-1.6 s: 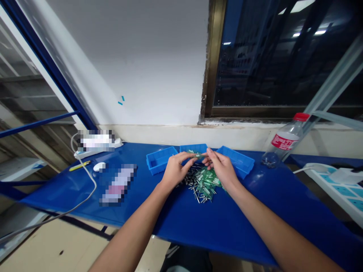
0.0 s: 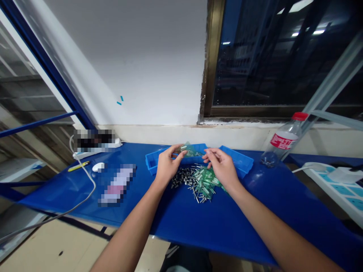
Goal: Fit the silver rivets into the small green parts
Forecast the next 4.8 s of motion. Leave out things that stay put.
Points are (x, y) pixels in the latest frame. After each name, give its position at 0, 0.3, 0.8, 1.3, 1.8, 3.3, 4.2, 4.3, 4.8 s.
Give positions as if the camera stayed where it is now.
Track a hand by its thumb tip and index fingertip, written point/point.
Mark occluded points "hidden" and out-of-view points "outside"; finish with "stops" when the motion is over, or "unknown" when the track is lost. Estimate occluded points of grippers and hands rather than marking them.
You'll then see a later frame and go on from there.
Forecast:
left hand: (187, 152)/(185, 146) (188, 154)/(192, 151) (192, 154)/(193, 153) (190, 154)/(194, 152) (188, 154)/(192, 153) (199, 163)/(202, 160) (199, 166)/(201, 164) stops
right hand: (208, 151)/(204, 152) (202, 159)/(198, 157) (188, 186)/(185, 181) (182, 195)/(181, 193) (183, 189)/(182, 192) (204, 163)/(202, 163) stops

